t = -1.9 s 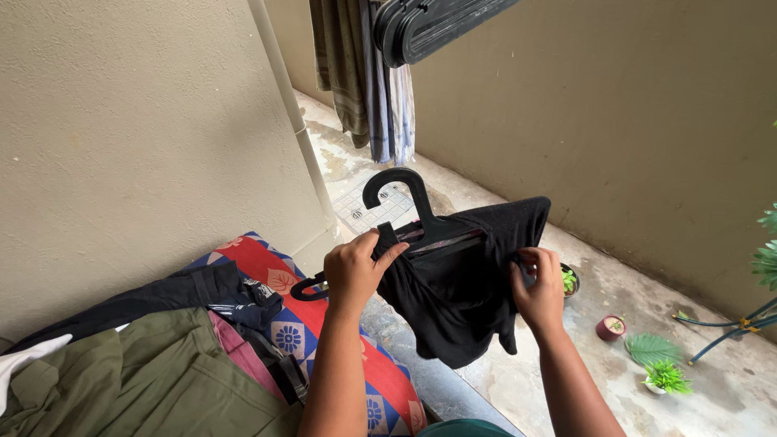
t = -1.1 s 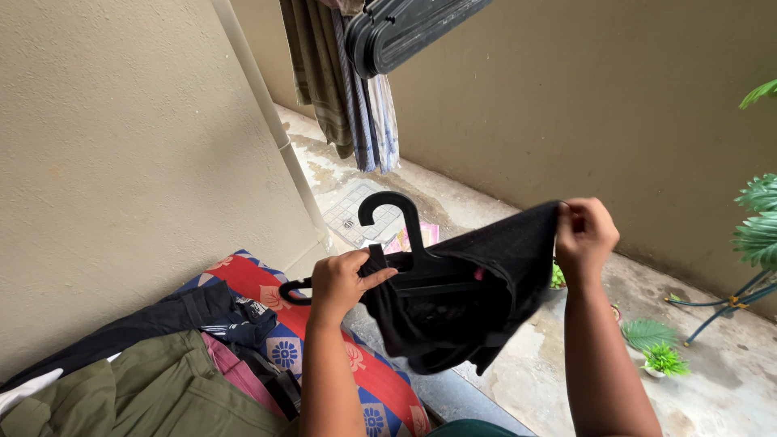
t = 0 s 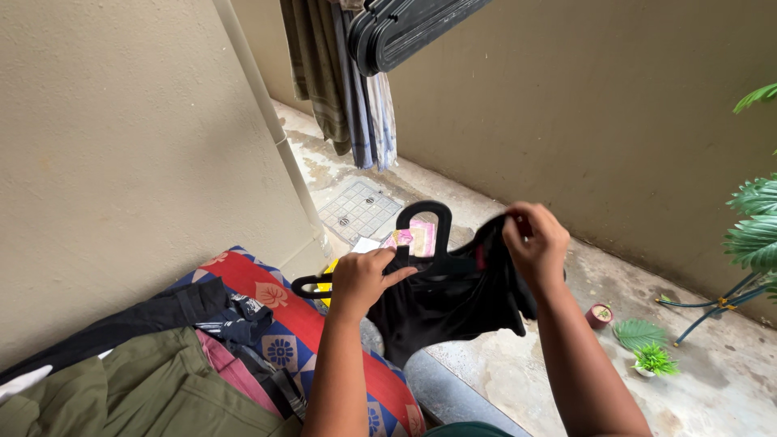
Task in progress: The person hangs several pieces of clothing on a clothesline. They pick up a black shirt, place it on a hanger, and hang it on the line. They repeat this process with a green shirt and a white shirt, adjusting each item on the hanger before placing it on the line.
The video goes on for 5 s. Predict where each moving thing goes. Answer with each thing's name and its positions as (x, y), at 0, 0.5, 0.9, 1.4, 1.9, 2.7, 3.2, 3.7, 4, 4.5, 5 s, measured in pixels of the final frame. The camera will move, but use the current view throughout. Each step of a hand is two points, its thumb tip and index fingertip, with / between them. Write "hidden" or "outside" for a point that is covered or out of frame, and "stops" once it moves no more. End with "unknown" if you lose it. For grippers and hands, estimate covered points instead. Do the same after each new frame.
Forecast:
black t-shirt: (449, 301) (456, 302) (432, 302) (460, 295) (474, 324) (430, 278) (440, 293) (473, 312) (488, 305) (488, 296) (457, 303)
black plastic hanger: (437, 260) (409, 240) (414, 240) (440, 255) (429, 259) (391, 230) (399, 235) (437, 247) (498, 228) (505, 232) (511, 226)
left hand: (414, 269)/(387, 261) (387, 252)/(357, 250) (391, 251)/(363, 251) (420, 265)/(389, 265) (398, 256)/(378, 246) (361, 236)/(346, 244) (370, 239)/(353, 246) (406, 250)/(383, 235) (364, 228)/(345, 215) (376, 240)/(375, 242) (304, 243)/(303, 250)
right hand: (512, 220)/(512, 213) (534, 240)/(542, 240) (477, 270)/(495, 263) (524, 184)/(525, 180) (501, 225)/(495, 225) (494, 275)/(486, 276) (523, 270)/(521, 263) (541, 246)/(545, 229) (590, 239)/(604, 230) (606, 243)/(613, 236) (617, 241)/(602, 231)

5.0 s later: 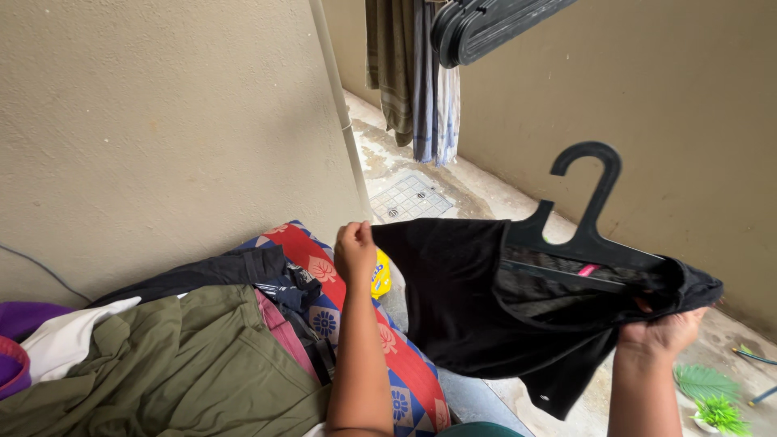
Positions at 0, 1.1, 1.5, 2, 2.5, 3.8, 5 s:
black t-shirt: (510, 313) (520, 320) (513, 328) (490, 323) (491, 321) (501, 313) (487, 316)
black plastic hanger: (583, 245) (507, 254) (497, 261) (488, 264) (490, 258) (476, 245) (484, 252)
left hand: (368, 224)/(365, 231) (509, 270)/(491, 249) (499, 289)/(472, 274) (492, 285)/(466, 272) (490, 278)/(469, 271) (475, 266)/(457, 260) (479, 268)/(466, 266)
right hand: (709, 285)/(693, 270) (612, 287)/(621, 283) (598, 291)/(598, 277) (616, 282)/(603, 282) (546, 281)/(556, 276) (594, 286)/(597, 299) (571, 281)/(574, 269)

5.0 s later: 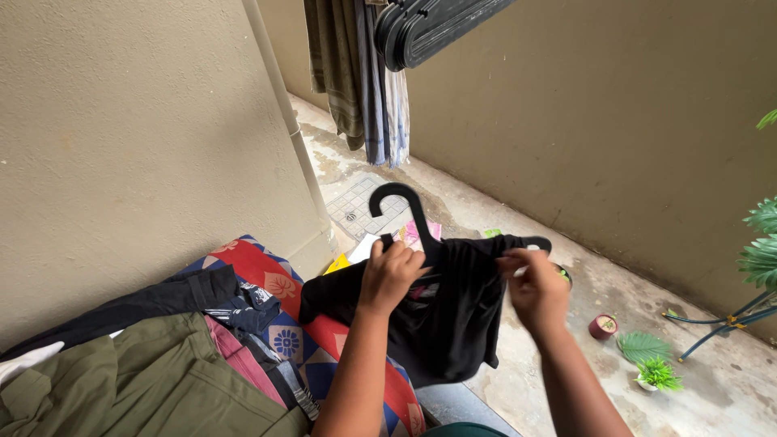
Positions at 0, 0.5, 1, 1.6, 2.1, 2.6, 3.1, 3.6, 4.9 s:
black t-shirt: (439, 310) (436, 313) (450, 310) (449, 304) (448, 316) (463, 309) (453, 310) (448, 314) (473, 326)
black plastic hanger: (430, 249) (440, 255) (437, 249) (439, 253) (442, 251) (463, 260) (436, 250) (448, 253) (514, 276)
left hand: (428, 265)/(415, 264) (426, 266)/(427, 271) (436, 273)/(425, 267) (437, 272)/(423, 269) (448, 272)/(428, 271) (451, 272)/(448, 273) (434, 274)/(421, 270) (446, 279)/(432, 273) (429, 264)/(424, 252)
right hand: (510, 265)/(510, 253) (480, 254)/(485, 252) (532, 258)/(545, 257) (562, 223)/(569, 228) (501, 271)/(500, 253) (506, 236)/(502, 231) (535, 252)/(539, 240) (505, 257)/(506, 253) (545, 290)/(558, 280)

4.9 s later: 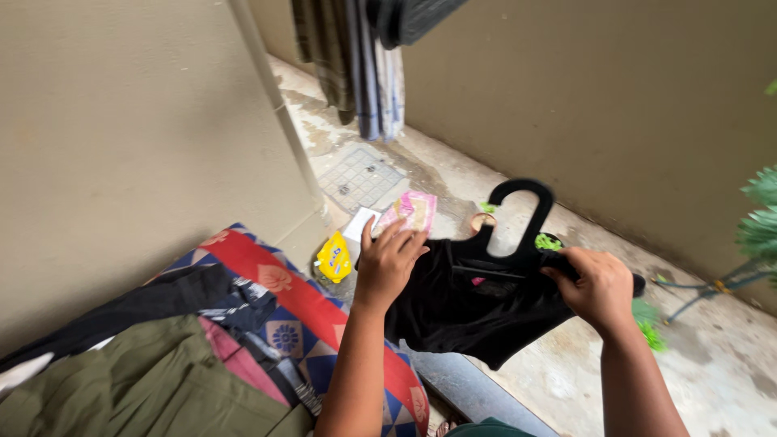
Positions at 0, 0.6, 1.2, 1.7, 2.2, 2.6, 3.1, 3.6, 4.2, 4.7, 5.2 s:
black t-shirt: (474, 310) (528, 332) outside outside outside outside outside outside outside outside hidden
black plastic hanger: (516, 257) (560, 305) outside outside outside outside outside outside outside hidden hidden
left hand: (427, 248)/(422, 236) (477, 277)/(473, 259) (680, 369)/(663, 345) outside outside outside outside outside outside unknown
right hand: (546, 270)/(560, 259) (595, 327)/(611, 320) outside outside outside outside outside outside outside unknown

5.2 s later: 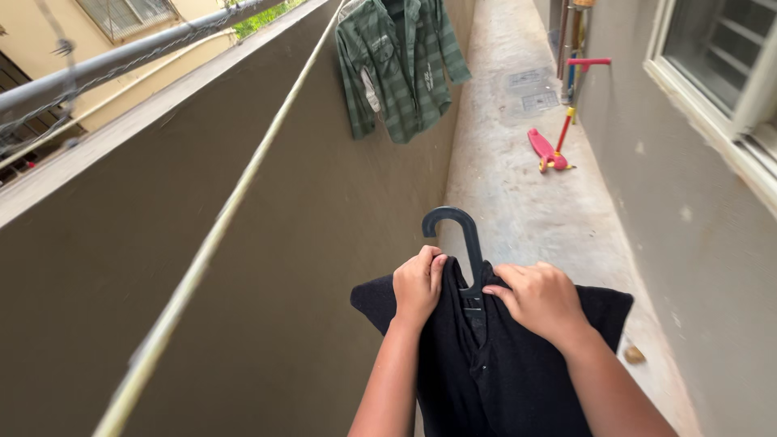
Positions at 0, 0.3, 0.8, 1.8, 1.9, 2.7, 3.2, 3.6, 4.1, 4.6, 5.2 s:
black t-shirt: (498, 364) (465, 260) (453, 191) (427, 100) (424, 99) (442, 104) (429, 107) (439, 90) (449, 95) (433, 88) (424, 106)
black plastic hanger: (475, 289) (458, 203) (444, 147) (407, 76) (407, 72) (411, 80) (416, 70) (431, 47) (439, 49) (413, 62) (410, 78)
left hand: (443, 252)/(439, 255) (429, 172)/(419, 174) (416, 117)/(405, 130) (368, 55)/(365, 61) (367, 47)/(365, 51) (366, 90)/(361, 89) (350, 96)/(351, 97) (355, 93)/(355, 93) (364, 110)/(363, 113) (405, 78)/(395, 67) (401, 66)/(381, 60)
right hand: (486, 288)/(499, 274) (465, 193)/(477, 180) (449, 134)/(459, 123) (417, 61)/(420, 54) (418, 58)/(421, 52) (426, 51)/(426, 47) (429, 37)/(437, 36) (396, 66)/(390, 59) (397, 67)/(401, 68) (422, 45)/(422, 34) (423, 52)/(426, 50)

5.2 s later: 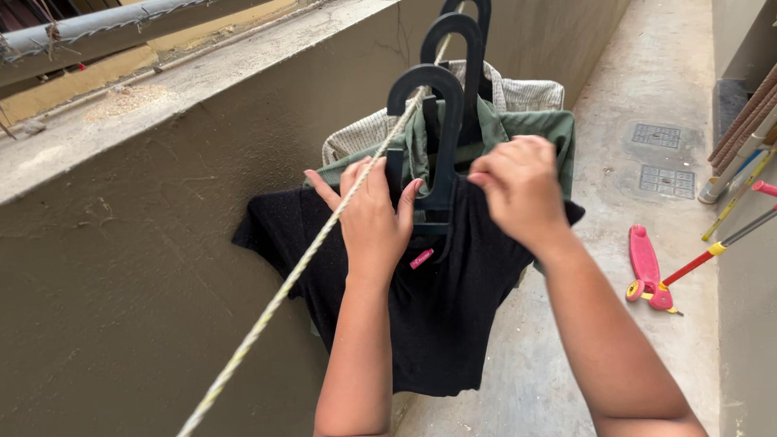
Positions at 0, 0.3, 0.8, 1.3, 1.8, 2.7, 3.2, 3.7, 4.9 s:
black t-shirt: (425, 289) (442, 289) (459, 295) (445, 277) (446, 284) (435, 277) (444, 271) (424, 263) (427, 262)
black plastic hanger: (437, 198) (433, 198) (436, 203) (441, 176) (440, 181) (446, 179) (420, 180) (420, 180) (408, 142)
left hand: (418, 183)/(383, 161) (453, 209)/(379, 155) (450, 217)/(397, 154) (432, 206)/(380, 143) (433, 210)/(387, 147) (422, 198)/(381, 149) (396, 204)/(368, 170) (415, 302)/(402, 275) (392, 225)/(346, 169)
right hand: (472, 173)/(480, 172) (441, 180)/(454, 178) (538, 178)/(542, 179) (597, 123)/(600, 132) (492, 161)/(498, 159) (483, 158)/(485, 154) (461, 161)/(465, 144) (433, 291)/(428, 276) (426, 104)/(435, 92)

